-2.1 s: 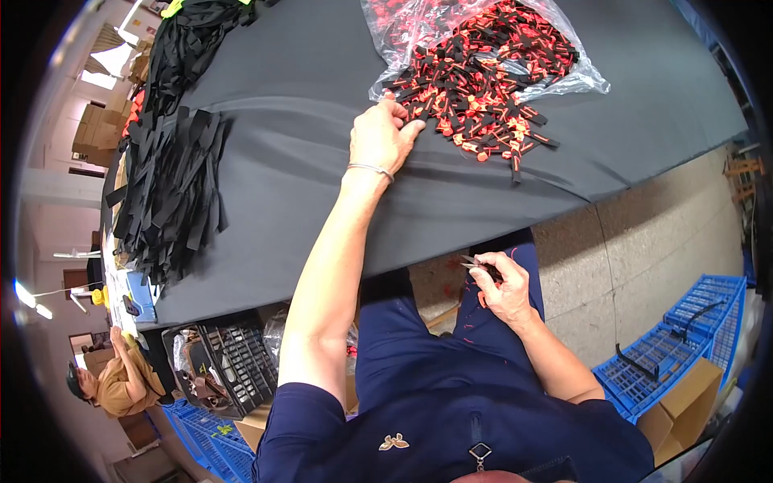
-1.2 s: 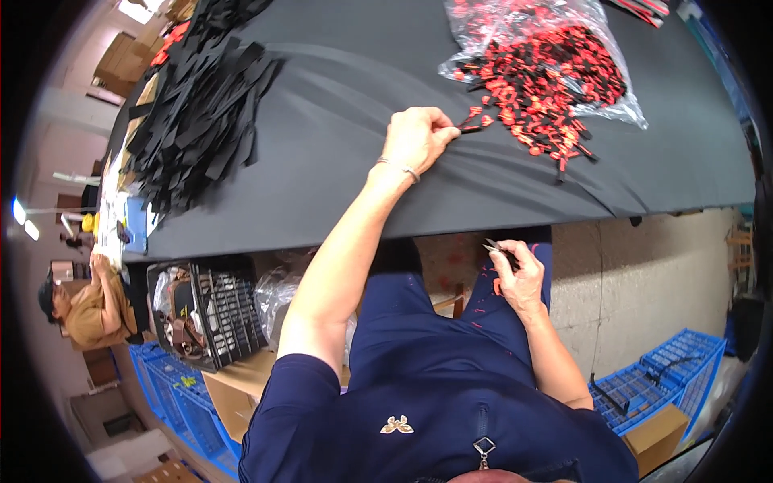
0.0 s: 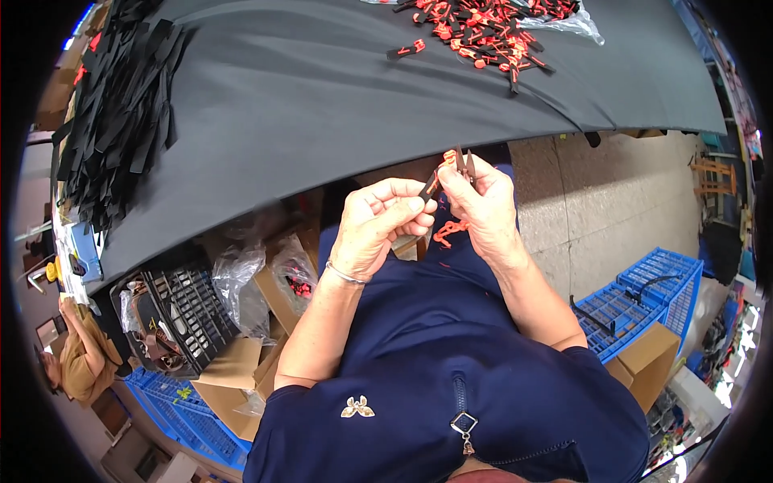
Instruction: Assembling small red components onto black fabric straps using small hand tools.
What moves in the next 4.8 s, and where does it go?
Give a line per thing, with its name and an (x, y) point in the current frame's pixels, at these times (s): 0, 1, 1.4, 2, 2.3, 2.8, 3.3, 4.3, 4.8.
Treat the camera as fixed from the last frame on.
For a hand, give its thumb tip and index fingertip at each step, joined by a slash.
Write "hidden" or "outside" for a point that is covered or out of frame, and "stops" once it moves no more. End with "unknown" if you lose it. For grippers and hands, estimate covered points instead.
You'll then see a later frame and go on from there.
thread snips with orange cord: (466, 169) (471, 185) (460, 189) (458, 195) (458, 200) (466, 195) (468, 191) (468, 199) (464, 203)
black pull tab with red slider: (436, 179) (436, 184) (434, 184) (432, 191) (436, 199) (437, 190) (436, 188) (440, 198) (440, 202)
left hand: (416, 198)/(424, 190) (415, 198)/(422, 196) (413, 198)/(422, 194) (414, 199)/(422, 199) (419, 201)/(427, 200) (421, 199)/(431, 192) (420, 197)/(430, 192) (423, 203)/(432, 198) (424, 204)/(435, 200)
right hand: (444, 171)/(441, 175) (457, 192)/(472, 181) (453, 199)/(471, 181) (450, 204)/(469, 185) (446, 207)/(450, 194) (456, 202)/(471, 188) (460, 200)/(475, 185) (462, 207)/(476, 199) (460, 210)/(477, 200)

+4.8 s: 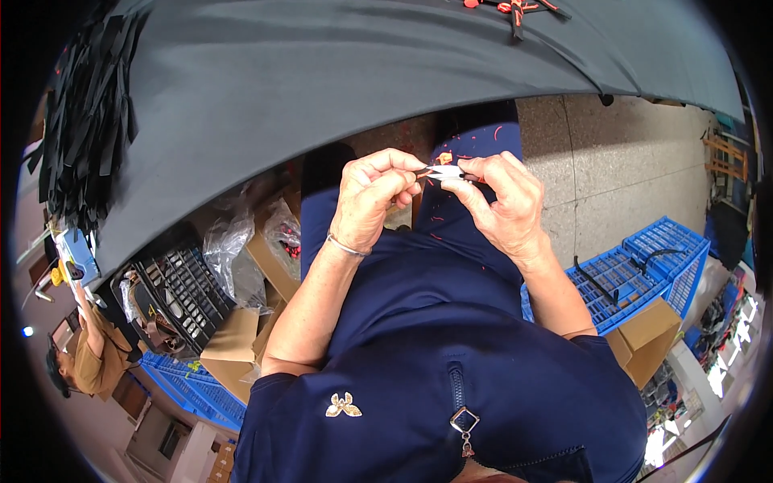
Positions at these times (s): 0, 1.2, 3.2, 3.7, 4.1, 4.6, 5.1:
thread snips with orange cord: (454, 174) (471, 145) (449, 170) (449, 167) (467, 142) (459, 141) (471, 137)
black pull tab with red slider: (425, 171) (433, 175) (422, 166) (422, 165) (392, 163) (276, 262) hidden
left hand: (406, 174)/(419, 169) (422, 182)/(426, 169) (412, 165)/(423, 171) (414, 161)/(427, 168) (371, 164)/(380, 170) (267, 271)/(271, 268) (287, 229)/(291, 222)
right hand: (449, 182)/(469, 170) (448, 154)/(453, 158) (449, 177)/(465, 170) (449, 172)/(463, 166) (447, 150)/(464, 132) (439, 143)/(451, 131) (452, 133)/(460, 132)

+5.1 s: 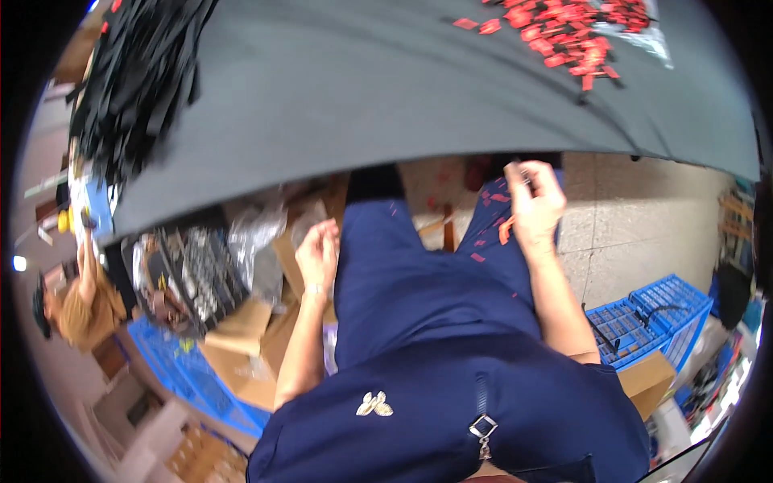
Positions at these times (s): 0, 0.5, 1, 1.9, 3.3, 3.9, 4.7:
thread snips with orange cord: (525, 176) (520, 176) (518, 176) (538, 208) (523, 193) (528, 198) (510, 204)
black pull tab with red slider: (475, 25) (475, 25) (454, 45) (502, 203) (505, 179) (499, 176) (497, 194)
left hand: (329, 230)/(334, 224) (459, 21)/(469, 0) (435, 49)/(427, 41) (494, 214)/(496, 202) (484, 189)/(493, 189) (483, 185)/(487, 185) (476, 196)/(487, 196)
right hand: (509, 170)/(516, 170) (510, 172)/(518, 170) (506, 171)/(512, 170) (514, 197)/(518, 195) (516, 203)/(535, 188) (520, 206)/(538, 192) (511, 213)/(525, 192)

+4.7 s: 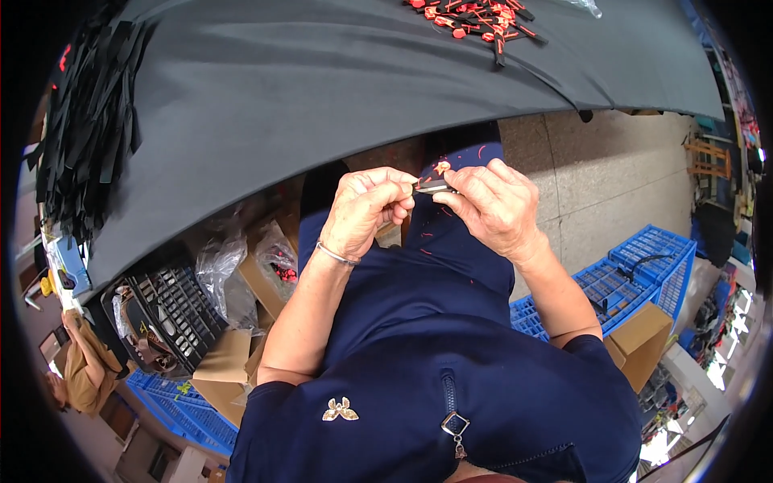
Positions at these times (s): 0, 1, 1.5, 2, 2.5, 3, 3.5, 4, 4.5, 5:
thread snips with orange cord: (438, 187) (463, 170) (463, 174) (457, 185) (456, 184) (461, 182) (451, 190) (458, 173) (460, 160) (458, 157)
black pull tab with red slider: (425, 180) (434, 191) (432, 180) (431, 179) (432, 177) (426, 176) (428, 180) (404, 176) hidden hidden
left hand: (402, 186)/(415, 184) (422, 201)/(421, 188) (420, 195)/(426, 188) (420, 195)/(428, 184) (425, 195)/(431, 184) (419, 192)/(426, 179) (427, 195)/(428, 188) (400, 194)/(399, 188) (274, 290)/(275, 286) (274, 257)/(271, 249)
right hand: (442, 196)/(451, 172) (441, 175)/(442, 168) (458, 184)/(472, 165) (452, 195)/(469, 180) (453, 191)/(468, 180) (459, 191)/(474, 180) (452, 196)/(465, 185) (453, 183)/(467, 175) (449, 162)/(456, 153) (452, 160)/(460, 150)

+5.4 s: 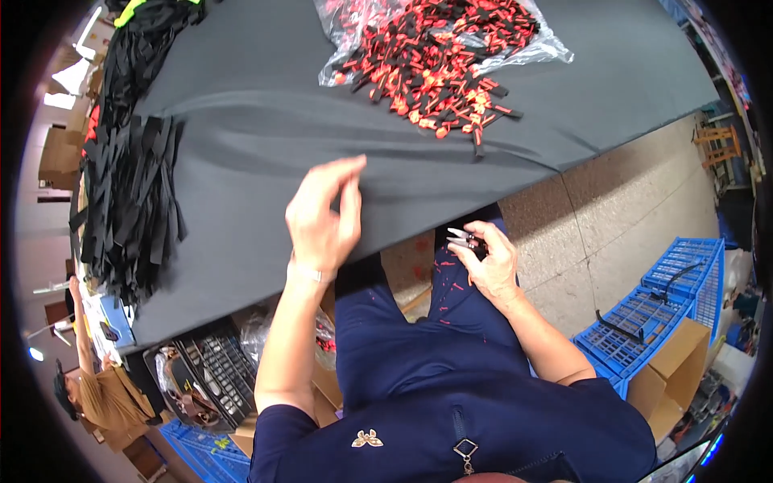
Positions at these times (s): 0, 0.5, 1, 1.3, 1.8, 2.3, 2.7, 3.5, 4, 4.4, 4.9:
thread snips with orange cord: (469, 240) (469, 240) (464, 256) (435, 265) (431, 264) (437, 261) (437, 260) (465, 257) (451, 270) (454, 266) (447, 271)
black pull tab with red slider: hidden (366, 92) (397, 215) (407, 260) (411, 266) (417, 266) (416, 266) (441, 275) (439, 260) (437, 258) (433, 256)
left hand: (349, 178)/(356, 163) (366, 96)/(361, 88) (375, 223)/(381, 218) (394, 266)/(399, 261) (404, 267)/(410, 269) (410, 262)/(416, 267) (411, 262)/(417, 266) (432, 279)/(437, 275) (424, 276)/(432, 274) stops
right hand: (453, 247)/(470, 228) (458, 246)/(470, 233) (447, 269)/(464, 240) (432, 273)/(451, 260) (435, 273)/(447, 256) (442, 268)/(452, 249) (442, 266)/(454, 253) (441, 260)/(442, 247) (450, 276)/(463, 264) (454, 275)/(464, 263) (449, 280)/(459, 266)

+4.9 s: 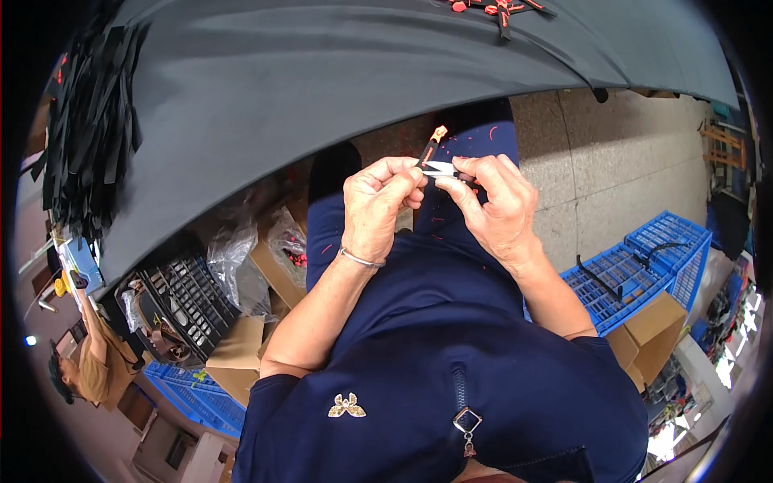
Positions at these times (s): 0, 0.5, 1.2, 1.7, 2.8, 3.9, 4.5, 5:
thread snips with orange cord: (447, 170) (450, 169) (444, 170) (452, 147) (457, 133) (453, 134) (484, 166) (466, 165)
black pull tab with red slider: (430, 150) (429, 152) (423, 153) (300, 212) hidden hidden hidden hidden
black pull tab with red slider: hidden hidden hidden hidden hidden outside (411, 135) (441, 153)
left hand: (413, 169)/(422, 169) (414, 172)/(424, 170) (408, 173)/(417, 171) (296, 228)/(300, 223) (374, 31)/(386, 14) outside (407, 148)/(408, 137) (439, 178)/(436, 155)
right hand: (448, 182)/(462, 166) (448, 180)/(465, 168) (443, 177)/(457, 167) (442, 152)/(453, 141) (447, 133)/(460, 130) (441, 137)/(457, 132) (479, 170)/(491, 156) (468, 178)/(489, 155)

